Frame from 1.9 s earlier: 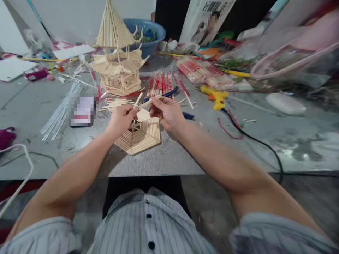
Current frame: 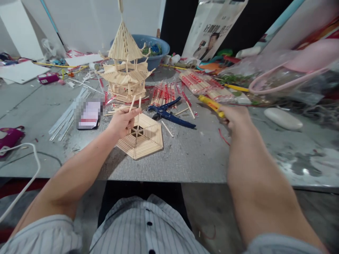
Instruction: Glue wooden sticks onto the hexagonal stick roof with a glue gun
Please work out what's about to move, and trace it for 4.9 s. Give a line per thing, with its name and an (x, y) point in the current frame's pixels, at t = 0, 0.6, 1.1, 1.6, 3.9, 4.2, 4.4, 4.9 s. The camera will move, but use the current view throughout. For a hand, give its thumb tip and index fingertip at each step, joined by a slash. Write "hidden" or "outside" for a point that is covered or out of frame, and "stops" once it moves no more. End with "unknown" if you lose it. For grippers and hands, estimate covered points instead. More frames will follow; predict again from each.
yellow hot glue gun: (213, 106) (228, 78) (193, 98) (184, 103) (178, 107) (176, 109) (176, 109) (179, 110)
right hand: (211, 108)/(224, 109) (217, 92)/(216, 97) (187, 106)/(183, 106) (179, 111)/(177, 116) (171, 119)/(170, 118) (170, 120)/(169, 119) stops

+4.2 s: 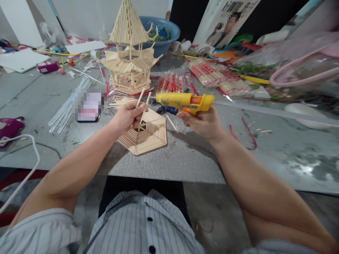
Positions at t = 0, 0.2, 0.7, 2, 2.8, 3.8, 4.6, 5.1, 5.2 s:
yellow hot glue gun: (184, 101) (183, 102) (186, 102) (172, 115) (212, 85) hidden (237, 108) stops
small bunch of wooden sticks: (144, 101) (143, 101) (140, 99) (138, 99) (139, 99) (141, 98) (145, 103) (153, 108) (153, 109)
single short wooden stick: (172, 122) (172, 122) (172, 122) (172, 122) (172, 122) (172, 122) (170, 108) (164, 111) (163, 111)
left hand: (146, 104)/(145, 112) (146, 104)/(144, 112) (142, 102)/(143, 109) (141, 101)/(141, 108) (141, 101)/(142, 108) (145, 102)/(142, 108) (150, 106)/(148, 112) (156, 112)/(152, 119) (157, 113)/(153, 119)
right hand: (175, 114)/(175, 113) (175, 115)/(177, 116) (175, 116)/(177, 115) (166, 128)/(170, 121) (196, 93)/(197, 97) unknown

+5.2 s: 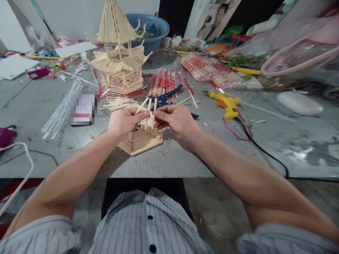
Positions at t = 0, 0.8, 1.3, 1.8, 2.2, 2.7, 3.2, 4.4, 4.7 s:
small bunch of wooden sticks: (146, 108) (148, 111) (148, 111) (148, 112) (148, 112) (148, 112) (148, 111) (152, 119) (151, 119)
single short wooden stick: (155, 110) (153, 112) (153, 112) (153, 113) (152, 113) (152, 113) (152, 112) (155, 125) (154, 124)
left hand: (150, 112)/(146, 119) (153, 114)/(146, 121) (152, 114)/(148, 121) (152, 116)/(148, 121) (152, 116)/(148, 121) (152, 115)/(148, 122) (153, 115)/(148, 121) (157, 124)/(150, 130) (158, 123)/(150, 129)
right hand: (148, 111)/(153, 115) (148, 114)/(154, 117) (149, 114)/(153, 117) (148, 115)/(153, 118) (148, 115)/(153, 118) (149, 115)/(153, 117) (150, 114)/(154, 117) (155, 114)/(152, 116) (156, 114)/(154, 117)

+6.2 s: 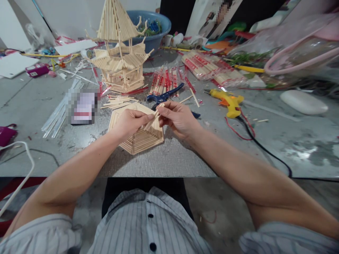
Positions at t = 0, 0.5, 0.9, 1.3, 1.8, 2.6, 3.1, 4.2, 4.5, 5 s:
small bunch of wooden sticks: (153, 119) (153, 119) (154, 118) (159, 114) (159, 115) (158, 115) (155, 119) (153, 121) stops
single short wooden stick: (154, 120) (154, 120) (155, 120) (160, 114) (160, 115) (159, 116) hidden hidden hidden hidden
left hand: (154, 116)/(144, 128) (155, 118)/(152, 123) (155, 117)/(150, 122) (161, 126)/(154, 120) (159, 128)/(156, 120) (158, 121)/(157, 118) (157, 130)/(152, 131) (153, 133)/(147, 134) (153, 131)/(146, 134) (153, 128)/(146, 132)
right hand: (156, 108)/(160, 111) (156, 108)/(160, 111) (157, 107)/(160, 110) (163, 100)/(166, 106) (162, 101)/(165, 107) (163, 103)/(165, 109) (150, 120)/(154, 119) (147, 127)/(152, 124) (146, 126)/(152, 124) (148, 123)/(152, 118)

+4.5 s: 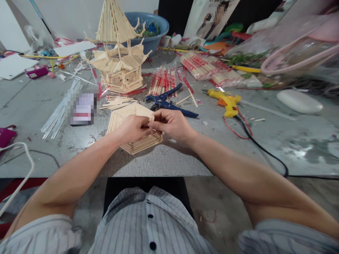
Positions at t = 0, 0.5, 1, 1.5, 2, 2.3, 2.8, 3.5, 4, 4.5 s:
yellow hot glue gun: (226, 100) (226, 100) (226, 100) (226, 100) (226, 100) (226, 100) (226, 100) (226, 100) (219, 96) (220, 92)
small bunch of wooden sticks: (151, 121) (150, 120) (144, 116) (146, 112) (147, 111) (150, 105) (142, 115) (146, 112) (135, 97) (132, 95)
single short wooden stick: hidden hidden hidden (147, 112) (148, 111) (152, 104) hidden hidden hidden hidden
left hand: (152, 131)/(145, 134) (152, 128)/(145, 132) (152, 121)/(145, 124) (152, 118)/(151, 117) (149, 112)/(149, 117) (137, 103)/(141, 107) (143, 106)/(135, 114) (143, 115)/(139, 121) (131, 102)/(128, 110) (128, 100)/(126, 109)
right hand: (145, 126)/(151, 124) (147, 123)/(150, 118) (145, 129)/(146, 129) (146, 131)/(150, 132) (148, 129)/(153, 131) (149, 118)/(152, 120) (152, 132)/(156, 134) (157, 107)/(162, 114) (214, 100)/(229, 98) (221, 98)/(223, 97)

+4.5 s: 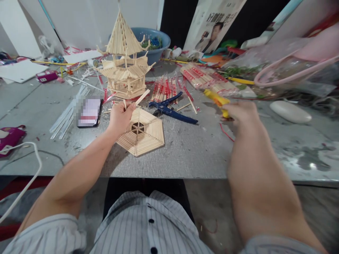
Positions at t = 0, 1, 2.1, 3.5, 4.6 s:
yellow hot glue gun: (218, 100) (181, 97) (170, 106) (170, 106) (172, 104)
right hand: (219, 106)/(221, 105) (174, 107)/(175, 108) (165, 115)/(168, 115) (166, 115)/(168, 115) (167, 114)/(171, 115)

